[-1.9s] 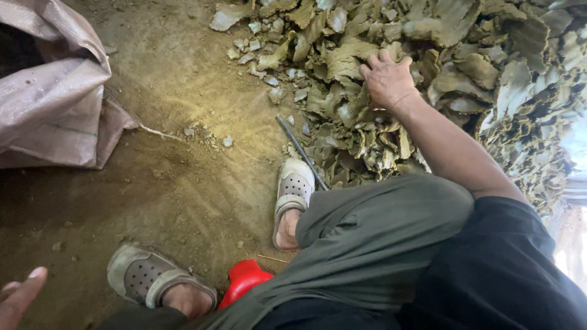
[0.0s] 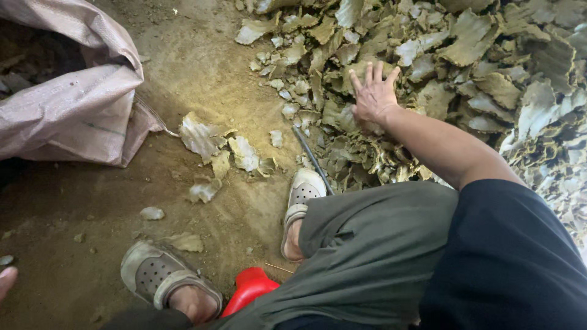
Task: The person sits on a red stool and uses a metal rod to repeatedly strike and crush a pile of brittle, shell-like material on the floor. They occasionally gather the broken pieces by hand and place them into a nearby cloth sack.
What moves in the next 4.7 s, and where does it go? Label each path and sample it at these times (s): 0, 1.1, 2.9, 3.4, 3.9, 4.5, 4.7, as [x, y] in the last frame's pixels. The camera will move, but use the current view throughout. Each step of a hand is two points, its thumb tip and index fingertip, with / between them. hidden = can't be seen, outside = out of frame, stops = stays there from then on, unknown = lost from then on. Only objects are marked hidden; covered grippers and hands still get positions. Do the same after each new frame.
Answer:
right hand: [350, 111]/[352, 72] [335, 112]/[326, 94] [262, 121]/[262, 108] [334, 118]/[340, 107] [313, 150]/[309, 140] [305, 155]/[293, 133] [296, 148]/[290, 136]

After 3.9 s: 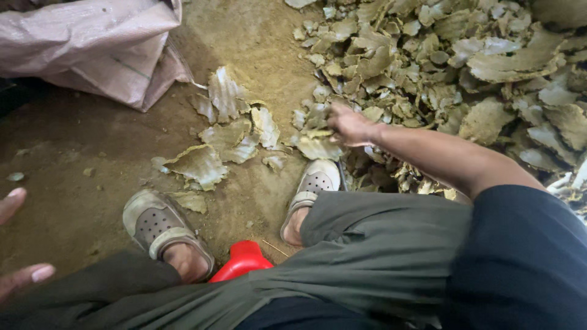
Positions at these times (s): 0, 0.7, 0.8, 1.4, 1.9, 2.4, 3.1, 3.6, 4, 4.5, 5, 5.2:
dark metal rod: [343, 174] [343, 174] [343, 174] [343, 174] [343, 174] [321, 132] [333, 145] [283, 110] [216, 183] [205, 187] [201, 167] [193, 173]
large curved brittle flake: [197, 165] [197, 165] [197, 165] [197, 165] [197, 165] [197, 165] [217, 146] [215, 140] [216, 141] [220, 142] [217, 143] [211, 142]
left hand: [61, 263]/[24, 195] [62, 255]/[21, 178] [65, 257]/[27, 183] [60, 251]/[25, 189] [78, 246]/[49, 178] [124, 254]/[125, 199] [204, 153]/[178, 140] [203, 148]/[185, 134] [203, 147]/[195, 143] [203, 145]/[196, 144] [203, 146]/[197, 143] [204, 150]/[193, 146]
right hand: [333, 138]/[332, 127] [323, 142]/[317, 116] [317, 132]/[314, 119] [299, 103]/[300, 94] [310, 110]/[325, 94] [318, 136]/[324, 138] [349, 172]/[359, 168] [314, 134]/[317, 145] [260, 176]/[251, 193] [270, 163]/[244, 189] [261, 172]/[262, 188] [255, 177]/[257, 194]

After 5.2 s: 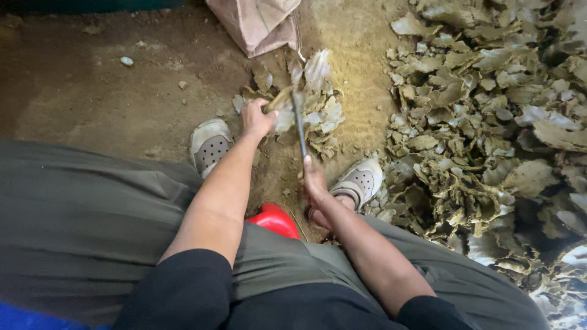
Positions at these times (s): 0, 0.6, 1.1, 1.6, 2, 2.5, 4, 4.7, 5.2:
dark metal rod: [300, 126] [309, 111] [303, 121] [310, 112] [308, 122] [316, 131] [329, 115] [317, 85] [301, 110]
flat olive brittle flake: hidden hidden hidden hidden hidden [264, 131] [251, 81] [226, 76] [219, 79]
left hand: [277, 113]/[269, 105] [268, 116]/[265, 112] [269, 117]/[269, 99] [278, 114]/[272, 112] [266, 109]/[265, 104] [262, 122]/[256, 100] [239, 89]/[231, 87] [219, 92]/[211, 92] [209, 91]/[206, 91]
right hand: [312, 157]/[305, 174] [307, 153]/[305, 172] [306, 150]/[304, 171] [306, 155]/[302, 170] [305, 158]/[305, 176] [305, 157]/[308, 178] [317, 156]/[314, 170] [303, 133]/[300, 149] [290, 141]/[294, 158]

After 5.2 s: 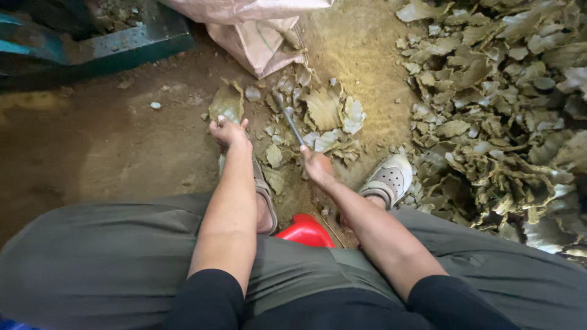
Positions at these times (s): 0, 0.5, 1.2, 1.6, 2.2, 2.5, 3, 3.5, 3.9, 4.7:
dark metal rod: [292, 123] [322, 99] [313, 114] [307, 125] [314, 121] [311, 127] [306, 121] [304, 115] [301, 127] [306, 124]
flat olive brittle flake: [227, 103] [271, 88] [290, 102] [284, 106] hidden hidden hidden hidden hidden hidden
left hand: [219, 116]/[217, 116] [259, 100]/[255, 96] [287, 122]/[282, 125] [288, 122]/[284, 121] [279, 109]/[275, 102] [276, 110]/[275, 108] [281, 117]/[269, 116] [272, 161]/[269, 141] [264, 139]/[262, 134] [279, 111]/[272, 110]
right hand: [302, 149]/[309, 165] [326, 140]/[326, 158] [323, 150]/[323, 163] [315, 155]/[319, 175] [324, 159]/[326, 174] [326, 162]/[327, 175] [318, 152]/[321, 169] [319, 150]/[324, 167] [317, 152]/[326, 166] [317, 150]/[322, 171]

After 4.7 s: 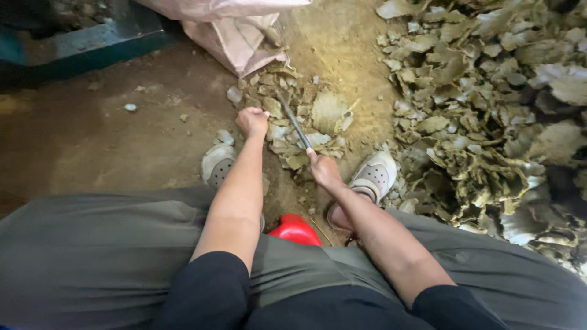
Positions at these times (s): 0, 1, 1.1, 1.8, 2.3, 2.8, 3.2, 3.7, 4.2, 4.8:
dark metal rod: [294, 123] [306, 122] [303, 114] [307, 137] [307, 85] [294, 107] [290, 108] [285, 102] [273, 67] [279, 60]
small olive brittle flake: hidden hidden hidden hidden hidden [267, 169] [227, 94] [243, 97] hidden hidden
left hand: [267, 111]/[260, 110] [277, 141]/[269, 134] [273, 134]/[268, 128] [268, 159]/[260, 151] [266, 180]/[262, 167] [272, 168]/[268, 163] [230, 99]/[220, 93] [238, 108]/[231, 104] [240, 110]/[233, 106] [244, 111]/[239, 107]
right hand: [307, 149]/[313, 169] [321, 151]/[324, 164] [319, 152]/[323, 166] [321, 169]/[326, 185] [310, 126]/[304, 140] [303, 140]/[304, 155] [301, 136]/[306, 154] [296, 136]/[300, 154] [281, 91]/[278, 106] [287, 96]/[287, 118]

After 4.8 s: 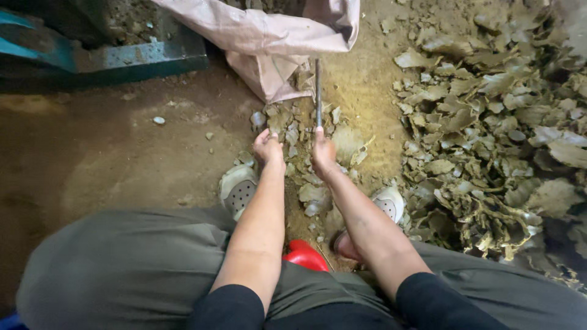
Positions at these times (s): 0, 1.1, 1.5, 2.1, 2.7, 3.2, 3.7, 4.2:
dark metal rod: [318, 95] [312, 101] [315, 101] [318, 130] [304, 157] [318, 141] [320, 152] [318, 147]
left hand: [275, 135]/[270, 131] [283, 136]/[279, 133] [285, 140]/[282, 137] [285, 145]/[282, 145] [285, 145]/[283, 148] [259, 147]/[250, 140] [265, 142]/[260, 137] [270, 143]/[269, 141]
right hand: [320, 128]/[317, 147] [318, 124]/[317, 141] [320, 133]/[318, 150] [327, 161]/[323, 176] [320, 183]/[323, 197] stops

